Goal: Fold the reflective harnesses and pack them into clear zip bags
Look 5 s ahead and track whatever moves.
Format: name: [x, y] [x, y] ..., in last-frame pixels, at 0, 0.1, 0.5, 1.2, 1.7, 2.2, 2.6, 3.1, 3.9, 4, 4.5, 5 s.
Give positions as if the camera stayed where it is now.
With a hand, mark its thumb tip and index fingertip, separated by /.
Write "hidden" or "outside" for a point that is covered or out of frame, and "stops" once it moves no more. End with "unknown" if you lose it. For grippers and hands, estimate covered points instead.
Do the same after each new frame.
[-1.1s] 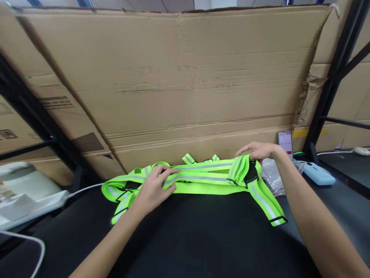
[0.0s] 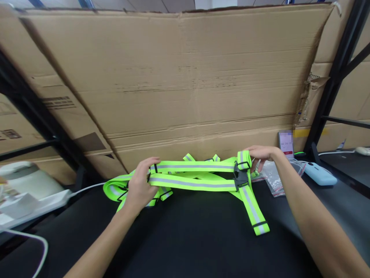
neon green reflective harness: [214, 178] [214, 177] [208, 181] [208, 180] [220, 188] [223, 197] [223, 205] [226, 214] [223, 216] [223, 220] [230, 214] [232, 214]
left hand: [157, 176]/[161, 163] [157, 177]/[162, 163] [156, 179]/[163, 162] [168, 162]/[172, 147] [189, 114]/[204, 98] [196, 110]/[203, 100] [200, 134]/[209, 127] [209, 188]/[205, 186] [161, 236]/[167, 217] [162, 228]/[166, 207] [216, 202]/[206, 196] [219, 212]/[229, 202]
right hand: [242, 159]/[240, 164] [242, 152]/[244, 166] [245, 156]/[250, 168] [209, 181]/[209, 151] [220, 200]/[222, 186] [226, 215]/[227, 186] [232, 222]/[239, 182] [264, 243]/[256, 217] [290, 229]/[279, 204] [291, 225]/[279, 201] [264, 195]/[258, 175] [267, 194]/[262, 180]

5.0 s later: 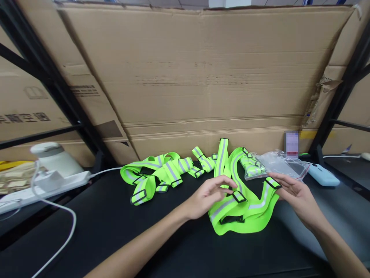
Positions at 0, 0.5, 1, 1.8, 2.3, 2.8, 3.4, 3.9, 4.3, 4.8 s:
neon green reflective harness: [240, 201] [240, 201] [240, 203] [240, 211] [237, 212] [230, 210] [232, 211] [233, 212] [234, 213] [236, 209]
left hand: [229, 198]/[238, 190] [231, 222]/[251, 195] [240, 202]/[245, 190] [248, 206]/[249, 202] [250, 221]/[243, 217] [240, 204]/[240, 203] [225, 243]/[230, 228] [219, 234]/[226, 230] [227, 242]/[229, 230] [232, 237]/[233, 220]
right hand: [272, 187]/[267, 175] [272, 184]/[266, 176] [276, 184]/[268, 178] [276, 186]/[277, 200] [261, 199]/[242, 191] [232, 233]/[216, 203] [232, 242]/[224, 213] [240, 237]/[231, 207] [247, 236]/[239, 234] [248, 239]/[241, 224]

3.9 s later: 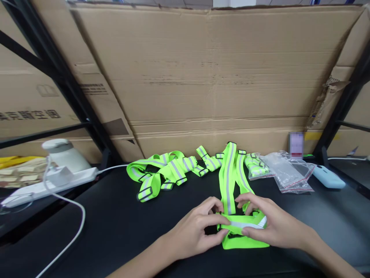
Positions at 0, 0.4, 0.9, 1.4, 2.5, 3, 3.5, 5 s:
left hand: [225, 232]/[231, 228] [233, 239]/[234, 228] [236, 236]/[238, 218] [241, 253]/[241, 226] [234, 246]/[241, 223] [232, 215]/[227, 227] [233, 219]/[234, 218] [235, 229]/[236, 209]
right hand: [246, 235]/[236, 205] [252, 234]/[244, 232] [253, 238]/[246, 222] [254, 250]/[245, 226] [258, 230]/[248, 220] [251, 217]/[247, 214] [255, 214]/[254, 216] [252, 231]/[246, 208]

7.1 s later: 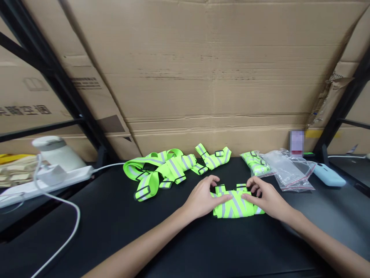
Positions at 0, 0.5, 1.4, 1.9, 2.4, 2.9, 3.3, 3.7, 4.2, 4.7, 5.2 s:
neon green reflective harness: [237, 205] [237, 204] [235, 201] [233, 199] [233, 193] [229, 189] [231, 196] [226, 195] [233, 189] [237, 180] [241, 177]
clear zip bag: [288, 170] [288, 170] [288, 170] [288, 170] [288, 170] [289, 169] [263, 145] [220, 158] [220, 160] [217, 159] [213, 153]
left hand: [231, 196]/[220, 184] [230, 196]/[221, 192] [234, 220]/[234, 194] [236, 212]/[227, 190] [245, 198]/[236, 183] [295, 187]/[292, 187] [261, 151]/[263, 149] [215, 170]/[222, 168] [215, 175]/[225, 170] [217, 177]/[226, 168] [225, 177]/[233, 176]
right hand: [243, 194]/[246, 188] [239, 195]/[238, 185] [237, 216]/[232, 187] [241, 208]/[232, 188] [239, 203]/[231, 184] [240, 203]/[230, 185] [240, 204]/[231, 185] [235, 201]/[224, 183] [243, 196]/[232, 178] [243, 188]/[237, 172] [242, 184]/[240, 167]

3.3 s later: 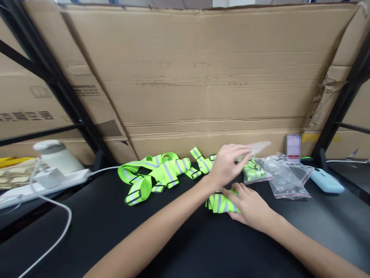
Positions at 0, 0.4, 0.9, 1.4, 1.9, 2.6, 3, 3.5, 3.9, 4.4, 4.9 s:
neon green reflective harness: [223, 202] [217, 201] [225, 195] [230, 186] [234, 183] [232, 185] [228, 189] [226, 190] [225, 191] [226, 195] [224, 188]
clear zip bag: [254, 150] [212, 162] [212, 164] [209, 163] [204, 158] [202, 164] [193, 182] [192, 184] [192, 184] [195, 189] [194, 188]
left hand: [251, 156]/[254, 154] [206, 175]/[214, 173] [207, 180]/[217, 175] [209, 182]/[218, 173] [215, 183]/[222, 181] [214, 189]/[226, 181] [216, 193]/[218, 167] [213, 191]/[218, 164] [214, 194]/[219, 164] [223, 195]/[229, 171] [218, 192]/[223, 168]
right hand: [231, 210]/[223, 190] [226, 207]/[216, 189] [235, 202]/[224, 184] [235, 194]/[230, 177] [234, 190]/[233, 172] [236, 191]/[232, 173] [234, 195]/[226, 178] [234, 195]/[225, 180] [233, 196]/[224, 183] [231, 196]/[220, 187] [232, 197]/[228, 177]

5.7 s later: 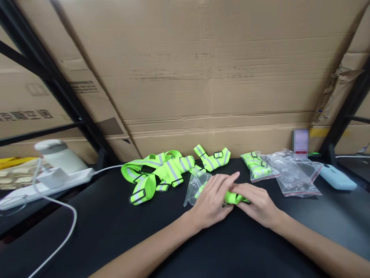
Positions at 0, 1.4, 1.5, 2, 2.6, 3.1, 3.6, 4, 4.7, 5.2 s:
neon green reflective harness: [225, 195] [209, 187] [209, 186] [220, 199] [232, 201] [234, 218] [233, 214] [229, 202] [227, 205] [224, 206]
clear zip bag: [205, 190] [209, 187] [209, 186] [222, 201] [233, 203] [238, 218] [236, 213] [230, 200] [228, 204] [226, 205]
left hand: [231, 197]/[239, 174] [232, 197]/[241, 179] [230, 195]/[238, 177] [206, 174]/[212, 165] [223, 176]/[219, 175] [230, 182]/[233, 189] [231, 183]/[231, 188] [226, 183]/[224, 185] [227, 180]/[225, 185] [227, 178]/[225, 183]
right hand: [237, 198]/[230, 193] [232, 199]/[226, 205] [235, 198]/[227, 199] [228, 230]/[229, 174] [234, 197]/[233, 183] [237, 187]/[230, 176] [236, 194]/[237, 189] [233, 197]/[231, 186] [238, 187]/[230, 185] [237, 183]/[234, 188]

